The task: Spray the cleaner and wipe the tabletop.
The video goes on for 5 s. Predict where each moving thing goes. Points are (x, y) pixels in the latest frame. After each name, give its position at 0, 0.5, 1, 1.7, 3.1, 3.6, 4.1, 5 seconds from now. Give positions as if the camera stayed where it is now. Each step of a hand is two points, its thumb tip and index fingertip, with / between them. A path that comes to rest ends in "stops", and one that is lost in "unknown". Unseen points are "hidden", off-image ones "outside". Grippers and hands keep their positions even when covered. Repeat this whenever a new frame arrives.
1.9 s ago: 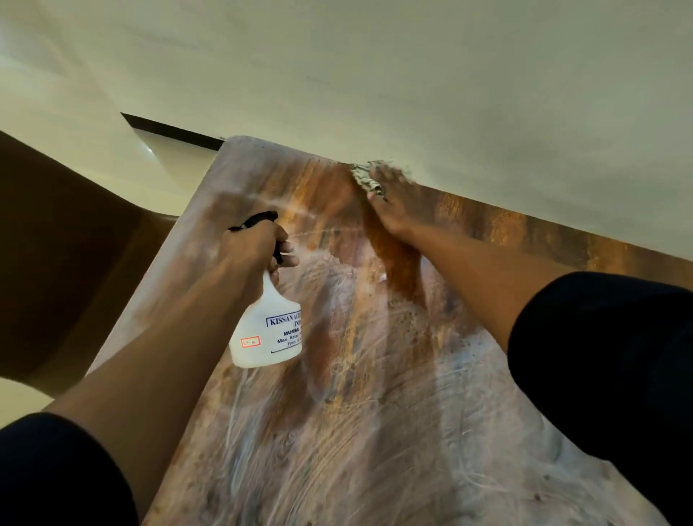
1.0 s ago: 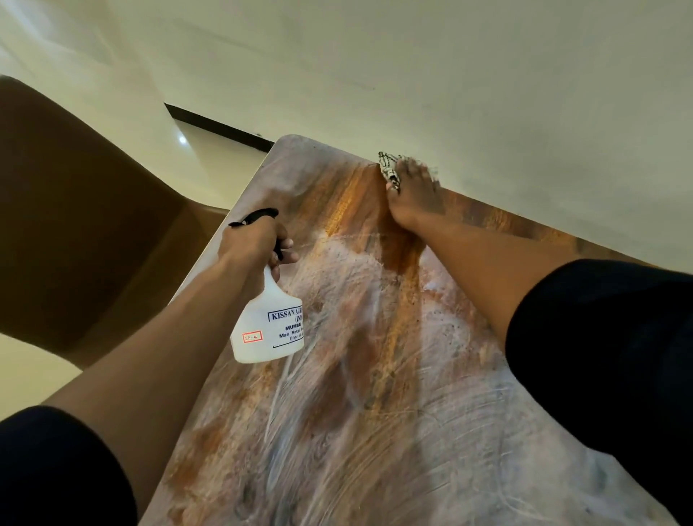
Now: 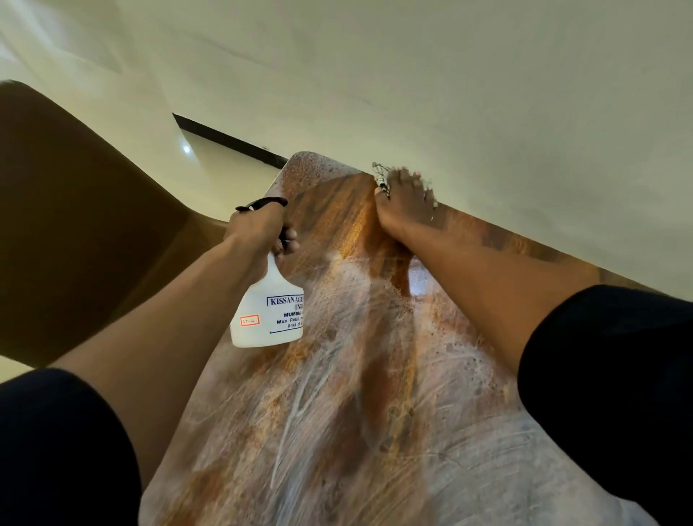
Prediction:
white spray bottle with black trigger: (269, 295) (251, 305) (237, 301) (221, 321) (150, 475) (161, 514) outside outside
folded checkered cloth: (398, 185) (310, 180) (270, 182) (264, 190) (245, 247) (327, 252) (190, 336) (148, 350)
left hand: (283, 218)/(287, 228) (271, 232)/(276, 235) (255, 229)/(257, 230) (237, 244)/(236, 244) (173, 359)/(178, 367) (180, 389)/(177, 408) (157, 496)/(160, 501) (93, 475)/(99, 490)
right hand: (380, 190)/(396, 170) (308, 201)/(307, 170) (261, 204)/(250, 182) (255, 217)/(247, 189) (217, 272)/(228, 237) (314, 276)/(317, 239) (172, 378)/(164, 334) (136, 391)/(119, 351)

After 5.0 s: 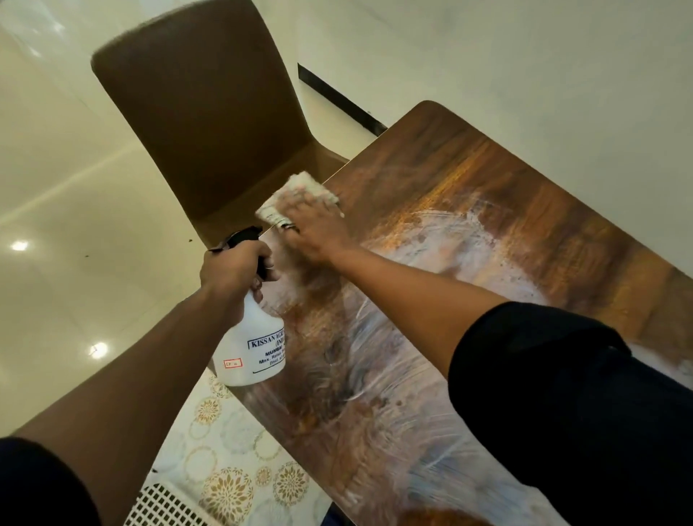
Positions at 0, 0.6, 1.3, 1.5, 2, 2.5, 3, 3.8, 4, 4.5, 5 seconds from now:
white spray bottle with black trigger: (250, 331) (260, 317) (229, 383) (232, 399) (203, 441) (206, 456) (172, 490) (165, 492) (173, 502) (204, 513) outside
folded checkered cloth: (298, 203) (392, 160) (354, 211) (359, 221) (240, 286) (323, 258) (222, 308) (190, 312) (201, 332) (331, 293) (192, 332)
left hand: (263, 254)/(266, 263) (279, 245)/(281, 253) (247, 298)/(242, 297) (248, 315)/(251, 315) (212, 348)/(216, 334) (209, 362)/(204, 338) (177, 384)/(171, 385) (148, 388)/(159, 400) (161, 394)/(165, 398) (198, 402)/(200, 413) (170, 422)/(160, 422)
right hand: (285, 225)/(278, 198) (370, 170)/(382, 149) (342, 230)/(348, 200) (336, 229)/(352, 207) (247, 321)/(225, 281) (294, 278)/(315, 242) (234, 342)/(205, 306) (189, 352)/(167, 308) (214, 370)/(177, 336) (313, 331)/(324, 283) (198, 375)/(173, 333)

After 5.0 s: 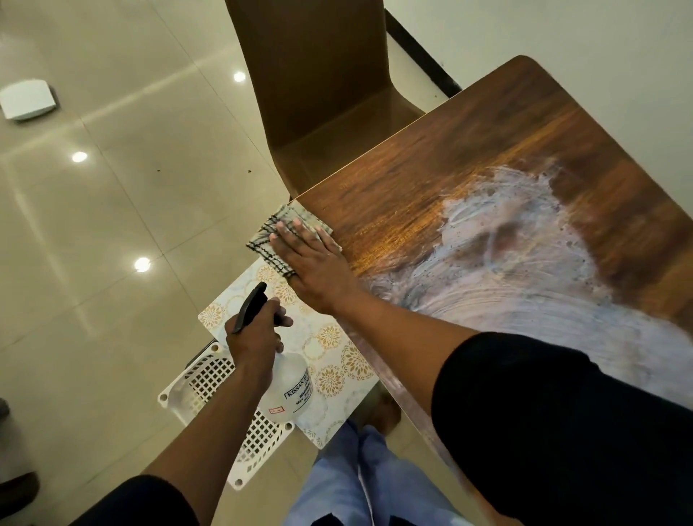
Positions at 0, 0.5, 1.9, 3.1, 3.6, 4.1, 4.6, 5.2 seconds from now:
white spray bottle with black trigger: (284, 374) (302, 382) (304, 476) (294, 478) (293, 480) (277, 481) (318, 510) outside
folded checkered cloth: (291, 237) (371, 322) (368, 301) (414, 418) (409, 379) (376, 364) (458, 452) outside
left hand: (275, 299)/(279, 292) (298, 303)/(303, 301) (313, 392)/(305, 368) (335, 396)/(346, 408) (338, 403)/(352, 410) (320, 398)/(330, 416) (375, 441)/(378, 469) (439, 519)/(418, 516)
right hand: (292, 272)/(276, 235) (379, 362)/(363, 317) (359, 338)/(361, 295) (395, 459)/(412, 412) (386, 410)/(404, 367) (354, 397)/(367, 353) (414, 460)/(457, 435) outside

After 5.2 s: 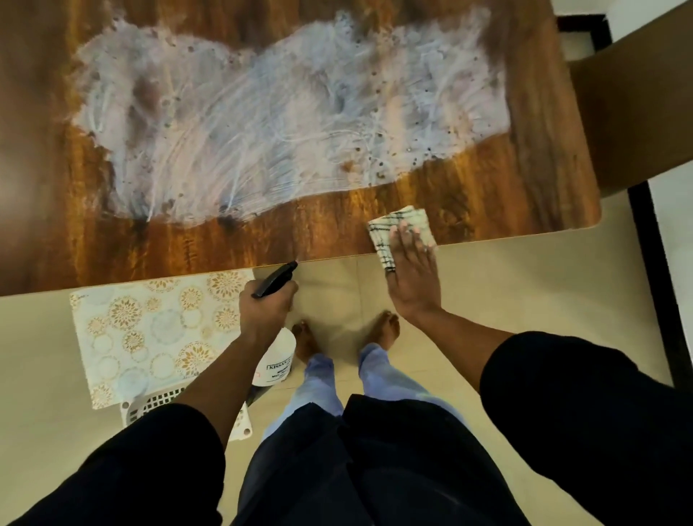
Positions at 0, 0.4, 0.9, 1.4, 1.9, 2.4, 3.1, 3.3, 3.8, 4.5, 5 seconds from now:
white spray bottle with black trigger: (275, 347) (317, 347) (386, 318) (419, 298) (456, 278) (497, 267) (477, 262) (447, 261) (383, 254) (349, 230) (385, 207)
folded checkered cloth: (401, 236) (391, 239) (510, 220) (476, 228) (593, 212) (563, 229) (573, 205) (494, 204) (519, 181) (477, 154) (430, 146)
left hand: (292, 286)/(292, 300) (339, 285)/(332, 300) (418, 266)/(408, 272) (448, 246)/(444, 254) (501, 232)/(478, 234) (540, 227)/(537, 232) (512, 217)/(511, 226) (478, 212)/(478, 222) (414, 199)/(413, 205) (379, 178)/(381, 187) (407, 148)/(396, 159)
right hand: (395, 272)/(398, 230) (385, 274)/(384, 231) (495, 248)/(509, 212) (470, 262)/(471, 221) (574, 231)/(595, 205) (546, 256)/(568, 224) (547, 228)/(570, 196) (482, 232)/(486, 193) (495, 190)/(513, 169) (461, 173)/(475, 144) (419, 175)/(415, 139)

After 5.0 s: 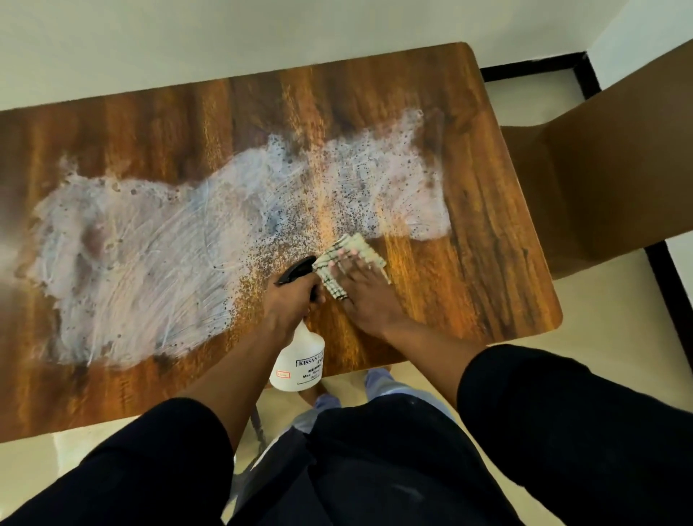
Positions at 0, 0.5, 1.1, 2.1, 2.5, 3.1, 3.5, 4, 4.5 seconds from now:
white spray bottle with black trigger: (299, 346) (338, 330) (331, 334) (357, 301) (349, 284) (338, 278) (339, 277) (343, 255) (360, 236)
folded checkered cloth: (351, 265) (472, 211) (378, 234) (407, 217) (409, 185) (349, 198) (421, 142) (342, 179) (446, 108)
left hand: (316, 283)/(312, 288) (354, 269)/(359, 278) (344, 271)/(339, 272) (365, 229)/(365, 244) (356, 226)/(362, 233) (345, 221)/(348, 222) (342, 220)/(347, 218) (348, 200)/(352, 201) (367, 185)/(372, 188)
right hand: (342, 296)/(335, 260) (453, 229)/(467, 200) (385, 262)/(370, 232) (393, 245)/(394, 211) (402, 212)/(401, 181) (344, 231)/(334, 204) (407, 164)/(412, 137) (344, 214)/(334, 199) (430, 124)/(440, 101)

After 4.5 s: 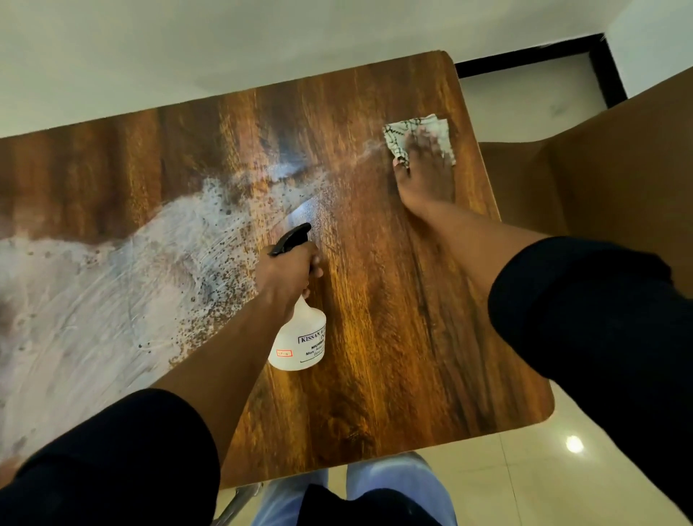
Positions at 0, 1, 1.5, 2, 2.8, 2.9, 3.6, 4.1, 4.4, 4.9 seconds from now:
white spray bottle with black trigger: (299, 320) (301, 318) (304, 288) (320, 264) (248, 347) (251, 354) (200, 421) (164, 475) (128, 488) (141, 507)
folded checkered cloth: (418, 142) (435, 123) (374, 213) (440, 143) (305, 183) (364, 158) (242, 328) (307, 276) (207, 382) (343, 355)
left hand: (310, 253)/(315, 257) (310, 251)/(314, 255) (326, 223)/(329, 227) (336, 194)/(338, 186) (242, 274)/(241, 260) (248, 282)/(248, 267) (192, 341)/(199, 342) (170, 392)/(172, 401) (138, 396)/(134, 405) (154, 424)/(162, 436)
right hand: (397, 164)/(411, 133) (412, 142)/(428, 113) (370, 246)/(362, 214) (418, 154)/(430, 134) (299, 214)/(298, 182) (347, 182)/(357, 156) (243, 369)/(224, 335) (284, 302)/(299, 264) (205, 419)/(194, 376) (310, 364)/(342, 335)

